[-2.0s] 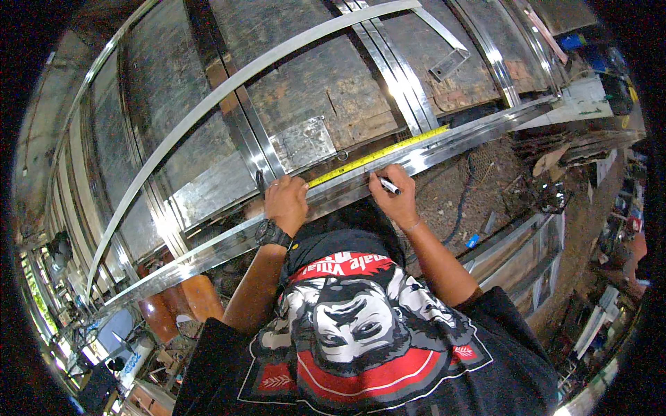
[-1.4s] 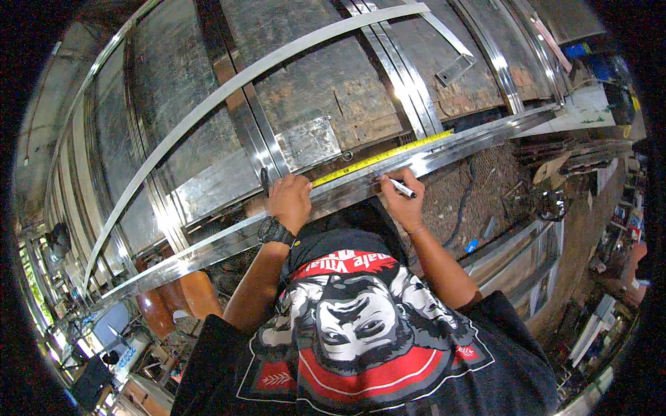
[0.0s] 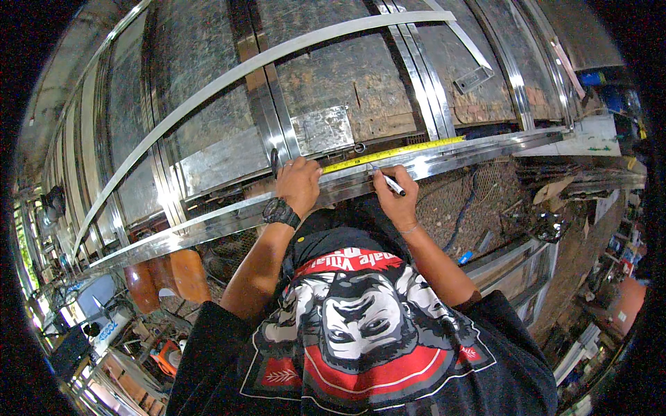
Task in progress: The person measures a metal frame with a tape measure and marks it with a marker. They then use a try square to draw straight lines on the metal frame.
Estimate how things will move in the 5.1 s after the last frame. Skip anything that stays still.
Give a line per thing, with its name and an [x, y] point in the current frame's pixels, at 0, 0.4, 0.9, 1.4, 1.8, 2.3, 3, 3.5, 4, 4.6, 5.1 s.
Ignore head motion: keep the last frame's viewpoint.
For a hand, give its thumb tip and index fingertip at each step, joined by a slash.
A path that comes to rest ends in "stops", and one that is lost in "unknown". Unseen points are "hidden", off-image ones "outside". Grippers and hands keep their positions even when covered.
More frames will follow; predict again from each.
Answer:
black and white marker: [392, 184] [383, 186] [371, 188] [370, 186] [376, 189] [376, 189] [375, 190] [361, 190] [361, 190] [368, 189] [368, 188]
right hand: [378, 175]/[383, 177] [366, 178]/[373, 179] [358, 179]/[363, 179] [357, 178]/[363, 179] [359, 180]/[365, 181] [360, 182]/[367, 183] [358, 183]/[365, 184] [347, 183]/[353, 183] [347, 184]/[355, 184] [350, 183]/[357, 183] [351, 179]/[352, 173]

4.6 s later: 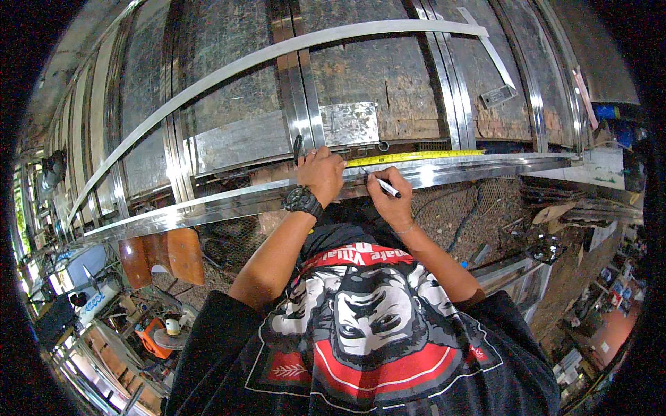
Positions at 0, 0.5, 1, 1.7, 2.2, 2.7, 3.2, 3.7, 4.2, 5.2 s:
purple tape measure with yellow blade: [349, 163] [347, 164] [333, 167] [309, 172] [311, 171] [309, 172] stops
black and white marker: [387, 187] [389, 186] [383, 166] [381, 165] [381, 165] [395, 166] [378, 185] [375, 184] [383, 183] [416, 192]
left hand: [342, 165]/[337, 163] [343, 165]/[338, 162] [330, 172]/[324, 159] [304, 177]/[296, 171] [305, 177]/[298, 174] stops
right hand: [371, 179]/[377, 180] [373, 175]/[375, 170] [378, 164]/[375, 153] [376, 163]/[374, 153] [376, 164]/[374, 153] [380, 158]/[382, 147] [361, 180]/[366, 180] [359, 180]/[365, 179] [364, 178]/[371, 179] [400, 182]/[404, 185]

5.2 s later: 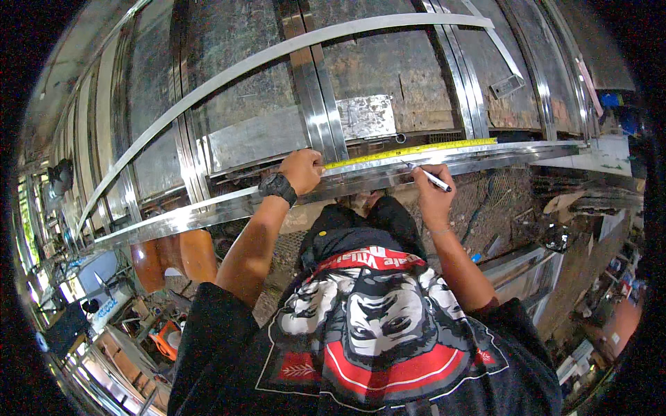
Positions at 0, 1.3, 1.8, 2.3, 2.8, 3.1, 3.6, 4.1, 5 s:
purple tape measure with yellow blade: [327, 166] [330, 162] [329, 161] [327, 160] [321, 162] [317, 163] [310, 165] [310, 164] [296, 163]
black and white marker: [434, 179] [383, 171] [432, 182] [416, 189] [423, 191] [413, 190] [417, 182] [422, 176] [494, 161]
left hand: [323, 170]/[317, 166] [325, 167]/[319, 163] [323, 166]/[320, 161] [321, 166]/[315, 161] [318, 164]/[312, 161] [315, 165]/[308, 164] [309, 167]/[302, 169] [307, 165]/[299, 167] [292, 164]/[285, 165]
right hand: [417, 169]/[421, 172] [367, 168]/[374, 167] [421, 166]/[420, 162] [409, 176]/[415, 165] [414, 182]/[422, 165] [404, 195]/[406, 176] [412, 197]/[405, 176] [416, 190]/[412, 169] [488, 160]/[493, 147]

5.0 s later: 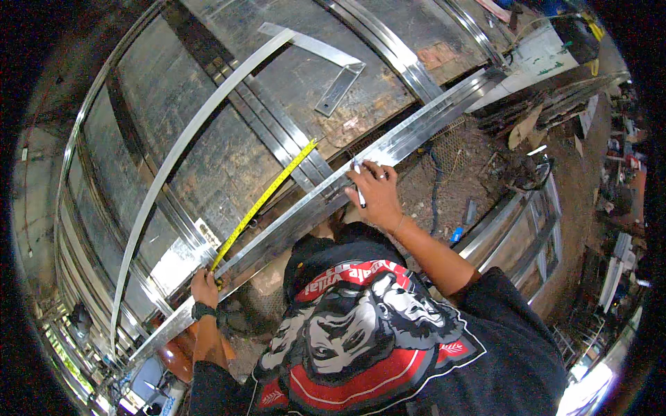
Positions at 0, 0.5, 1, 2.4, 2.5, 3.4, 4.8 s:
purple tape measure with yellow blade: [212, 269] [211, 270] [209, 272] [222, 264] stops
black and white marker: [359, 187] [400, 153] [431, 116] [349, 200] [317, 228] [292, 264] [308, 225]
left hand: [209, 272]/[206, 274] [208, 272]/[205, 272] [207, 275]/[204, 275] [221, 267]/[217, 269] [221, 267]/[217, 267] stops
right hand: [350, 191]/[351, 173] [393, 149]/[398, 133] [427, 111]/[434, 100] [336, 193]/[342, 174] [306, 224]/[307, 204] [282, 256]/[285, 238] [297, 221]/[296, 202]

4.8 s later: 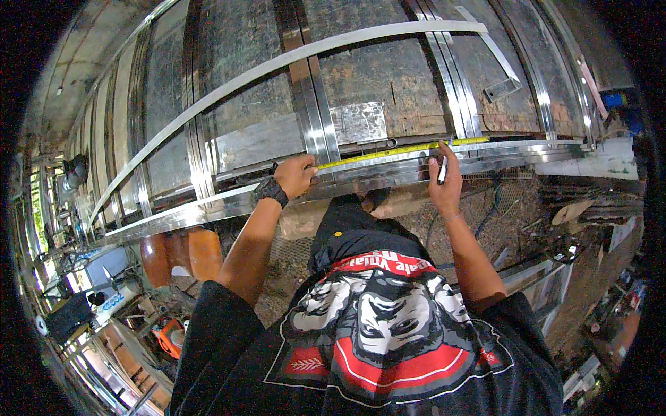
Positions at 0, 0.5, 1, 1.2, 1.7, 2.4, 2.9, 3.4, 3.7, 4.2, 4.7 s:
purple tape measure with yellow blade: [318, 167] [320, 167] [320, 167] [319, 167] [319, 167] [285, 166] [284, 130] [281, 127] [275, 121] [275, 114] [275, 114]
black and white marker: [442, 170] [392, 187] [374, 181] [373, 181] [374, 180] [452, 182] [496, 160] [521, 95] [536, 107] [564, 135] [491, 265]
metal try square: [505, 64] [505, 64] [505, 64] [505, 64] [505, 64] [505, 64] [505, 64] [508, 74] [506, 73] [548, 99] [505, 186]
left hand: [315, 171]/[310, 166] [317, 171]/[313, 167] [319, 171]/[312, 167] [320, 171]/[311, 167] [319, 170]/[314, 165] [287, 134]/[271, 127] [287, 94]/[266, 95] [278, 106]/[253, 102] [289, 127]/[261, 115] [320, 147]/[311, 136] [347, 168]/[349, 164]
right hand: [433, 161]/[442, 145] [381, 181]/[380, 169] [364, 177]/[366, 170] [363, 177]/[365, 171] [364, 176]/[366, 171] [446, 171]/[452, 157] [492, 147]/[502, 140] [510, 86]/[528, 96] [507, 85]/[525, 96] [553, 118]/[569, 129] [490, 236]/[497, 239]

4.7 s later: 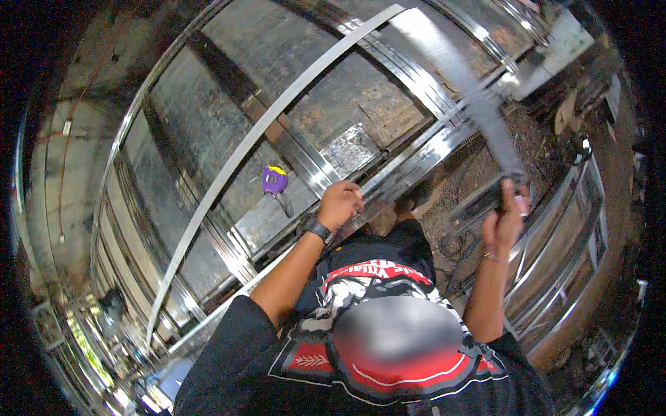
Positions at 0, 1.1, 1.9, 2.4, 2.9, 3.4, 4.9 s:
black and white marker: [521, 206] [394, 233] [408, 218] [404, 215] [411, 224] [402, 224] [413, 225]
metal try square: [493, 133] [346, 171] [338, 170] stops
left hand: [358, 195]/[358, 191] [373, 195]/[373, 196] [366, 197]/[356, 205] [370, 193]/[354, 210] [367, 195]/[359, 203] [367, 193]/[368, 198] [367, 193]/[368, 198]
right hand: [506, 182]/[514, 181] [373, 219]/[384, 219] [397, 213]/[395, 206] [392, 211]/[389, 202] [391, 216]/[403, 206] [381, 216]/[397, 210] [399, 216]/[410, 208]

